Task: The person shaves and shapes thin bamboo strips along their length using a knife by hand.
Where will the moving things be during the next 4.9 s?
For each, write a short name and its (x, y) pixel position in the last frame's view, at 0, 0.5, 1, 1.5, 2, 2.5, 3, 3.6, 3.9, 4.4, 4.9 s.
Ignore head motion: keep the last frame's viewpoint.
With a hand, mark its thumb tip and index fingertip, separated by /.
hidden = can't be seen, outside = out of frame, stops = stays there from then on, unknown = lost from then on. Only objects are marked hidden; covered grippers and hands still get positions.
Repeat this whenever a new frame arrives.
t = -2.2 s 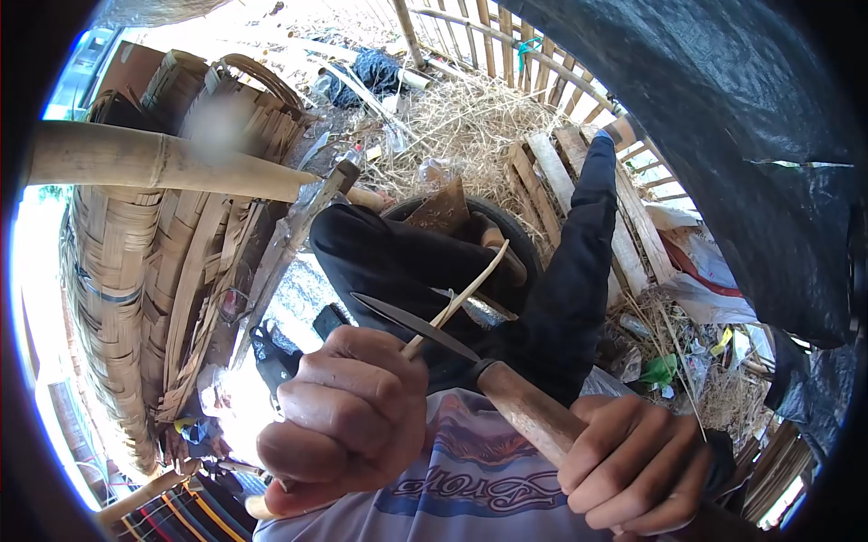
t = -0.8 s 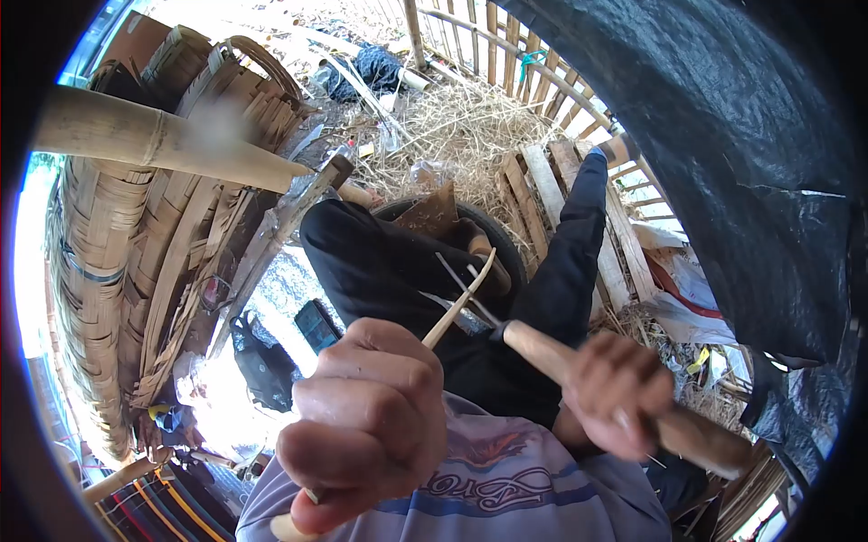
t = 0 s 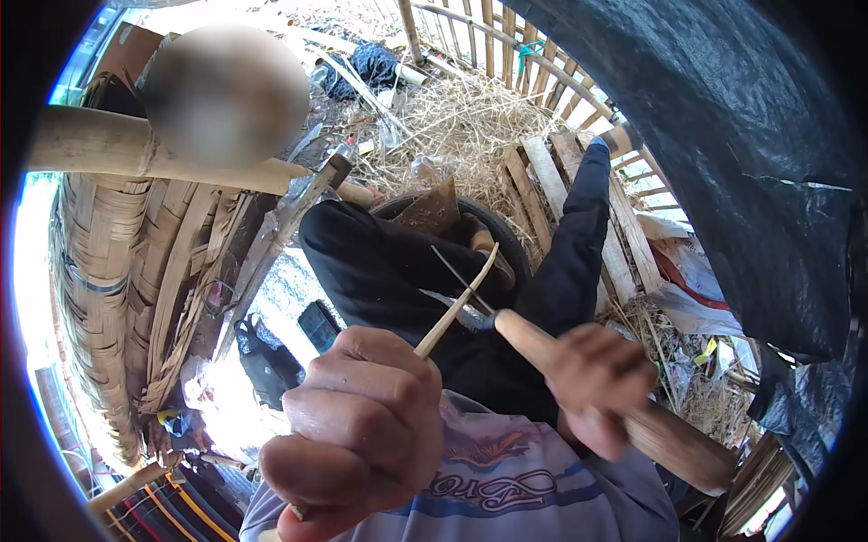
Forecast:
knife with wooden handle: (549, 352) (545, 355) (537, 409) (558, 401) (532, 345) (544, 384) (554, 377) (551, 341) (554, 344) (567, 291) (601, 312)
thin bamboo strip: (431, 337) (436, 334) (405, 338) (437, 351) (437, 344) (413, 323) (436, 323) (437, 323) (427, 318) (423, 293) (462, 210)
left hand: outside/(359, 468) (275, 535)/(354, 470) (233, 503)/(305, 448) (273, 539)/(344, 471) (247, 518)/(326, 462) (211, 473)/(308, 436) (240, 507)/(337, 451) (240, 505)/(339, 452) (222, 489)/(326, 440) (195, 414)/(293, 387) (479, 210)/(475, 211)
right hand: (563, 399)/(566, 401) (569, 402)/(563, 404) (622, 513)/(629, 485) (669, 500)/(656, 474) (509, 362)/(525, 361) (620, 472)/(625, 456) (633, 473)/(634, 451) (563, 388)/(574, 378) (577, 419)/(582, 387) (554, 283)/(559, 288) (616, 294)/(616, 301)

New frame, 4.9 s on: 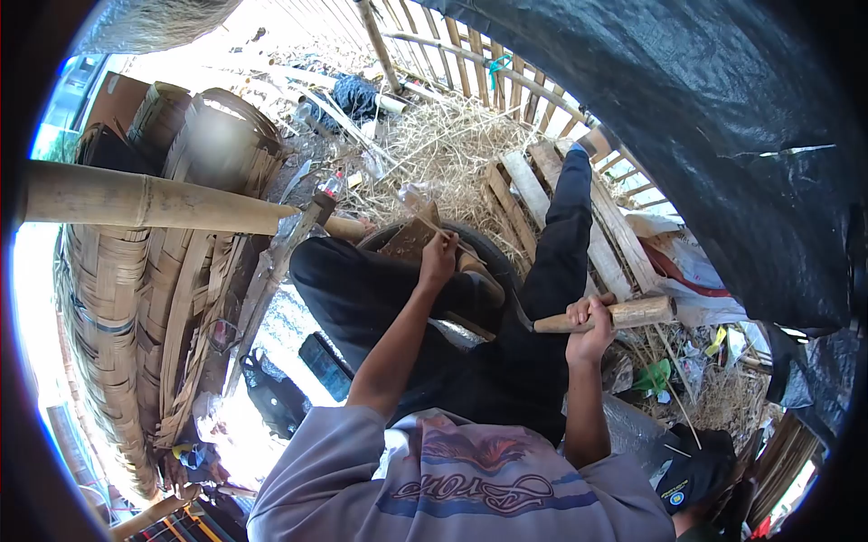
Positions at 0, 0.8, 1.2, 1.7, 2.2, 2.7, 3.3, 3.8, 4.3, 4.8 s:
knife with wooden handle: (580, 320) (565, 320) (563, 321) (561, 318) (547, 301) (526, 275) (452, 231) (377, 244) (402, 236) (421, 218)
thin bamboo strip: (441, 234) (410, 174) (382, 216) (251, 180) (237, 217) (233, 232) (238, 254) (264, 266) (271, 249) (282, 253)
left hand: (457, 232)/(454, 234) (434, 202)/(435, 199) (367, 184)/(368, 164) (273, 167)/(289, 174) (242, 201)/(247, 181) (189, 215)/(202, 214) (110, 313)/(149, 288) (130, 356)/(171, 322) (126, 331)/(181, 312) (124, 324)/(180, 320)
right hand: (593, 300)/(595, 307) (577, 296)/(582, 302) (575, 296)/(582, 303) (565, 297)/(573, 304) (550, 280)/(560, 287) (519, 252)/(528, 261) (439, 210)/(453, 222) (392, 265)/(408, 271) (384, 237)/(401, 246) (417, 213)/(429, 228)

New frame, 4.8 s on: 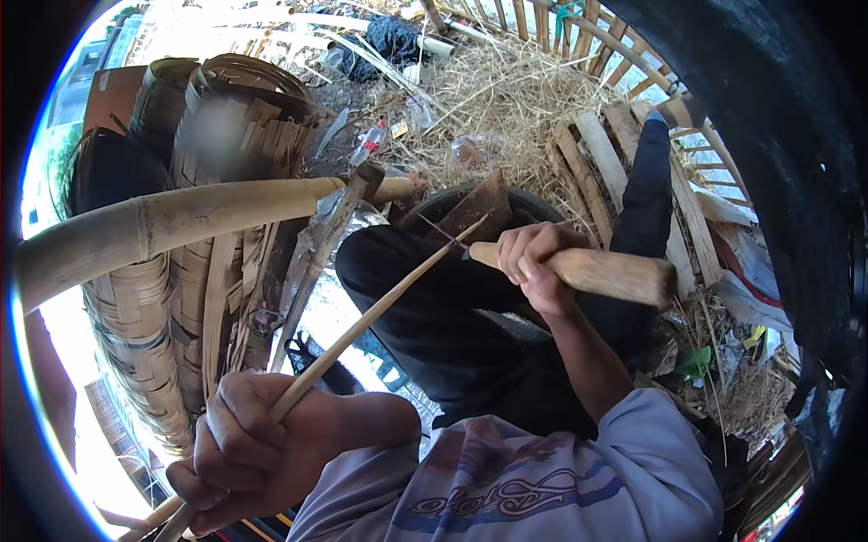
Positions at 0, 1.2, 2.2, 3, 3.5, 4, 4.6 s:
knife with wooden handle: (526, 260) (517, 242) (514, 243) (501, 239) (507, 238) stops
thin bamboo strip: (339, 347) (343, 346) (355, 356) (352, 342) (351, 343) (360, 352) (350, 340)
left hand: (187, 524)/(241, 492) (200, 537)/(250, 502) outside/(281, 521) outside/(266, 533) (258, 537)/(297, 526) outside/(295, 530) outside/(286, 535)
right hand: (524, 258)/(534, 271) (497, 243)/(509, 246) (500, 242)/(509, 244) (483, 243)/(497, 245) stops

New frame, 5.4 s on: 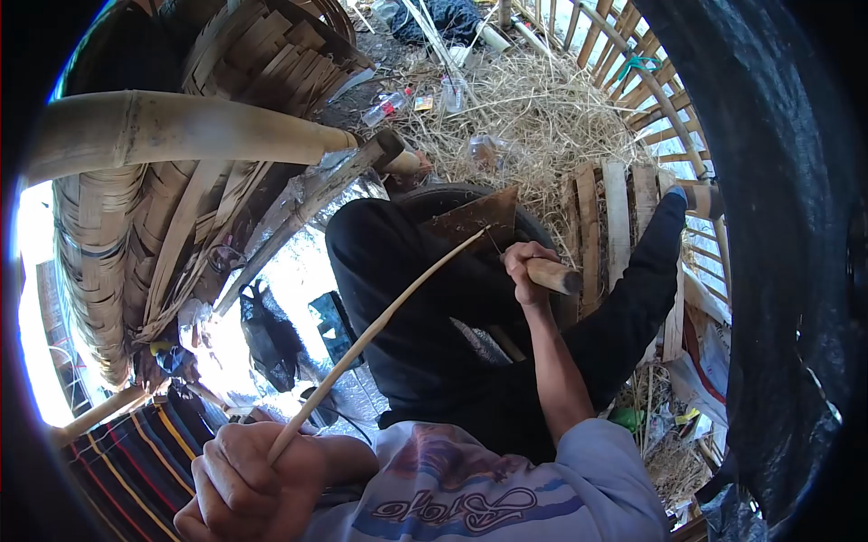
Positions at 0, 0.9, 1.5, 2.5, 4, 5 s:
knife with wooden handle: (526, 266) (518, 270) (527, 268) (522, 266) (551, 240) (569, 241)
thin bamboo strip: (353, 352) (346, 360) (345, 357) (375, 365) (471, 373) (463, 363)
left hand: outside/(243, 539) outside/(232, 535) outside/(233, 537) outside (523, 349)/(495, 334) (521, 324)/(486, 319)
right hand: (512, 259)/(519, 265) (496, 269)/(510, 272) (515, 268)/(520, 270) (506, 269)/(515, 270) (540, 232)/(546, 235) (576, 222)/(579, 227)

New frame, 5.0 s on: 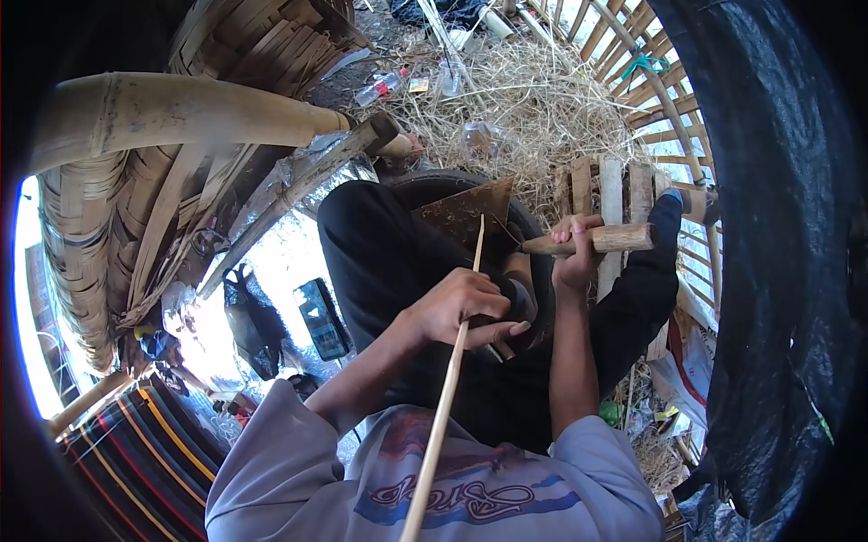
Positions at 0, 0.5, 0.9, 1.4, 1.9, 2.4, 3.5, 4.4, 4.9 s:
knife with wooden handle: (567, 243) (571, 244) (574, 243) (567, 241) (554, 248) (536, 255) (533, 263) (538, 251) (533, 254)
left hand: (515, 328)/(480, 321) (501, 359)/(467, 336) (498, 358)/(466, 327) (517, 304)/(484, 314) (482, 300)/(481, 312) (476, 298)/(486, 301) (461, 305)/(474, 301) stops
right hand: (576, 224)/(577, 228) (577, 223)/(583, 227) (584, 224)/(586, 229) (576, 221)/(582, 225) (555, 230)/(561, 235) (530, 247)/(535, 250) (533, 256)/(537, 263) (534, 242)/(542, 250) (524, 246)/(534, 256)

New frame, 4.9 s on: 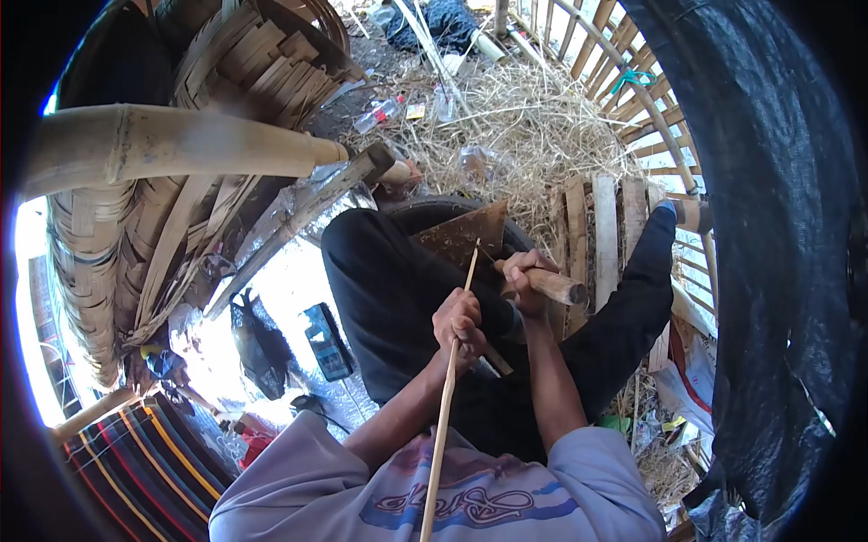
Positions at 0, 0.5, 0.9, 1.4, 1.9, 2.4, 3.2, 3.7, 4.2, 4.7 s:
knife with wooden handle: (523, 275) (518, 274) (529, 269) (527, 276) (529, 269) (532, 264) (518, 262) (514, 263) (524, 259) (536, 252)
left hand: (458, 323)/(472, 323) (465, 323)/(475, 326) (464, 322)/(474, 322) (458, 322)/(470, 323) (460, 320)/(472, 321) (471, 316)/(470, 326) (481, 318)/(477, 328) (483, 319)/(479, 329) (483, 314)/(477, 327) (508, 315)/(481, 327)
right hand: (514, 268)/(525, 276) (503, 264)/(514, 269) (515, 258)/(522, 265) (519, 270)/(528, 276) (521, 262)/(527, 267) (519, 260)/(527, 266) (503, 259)/(512, 264) (497, 259)/(507, 263) (510, 256)/(519, 261) (529, 247)/(539, 255)

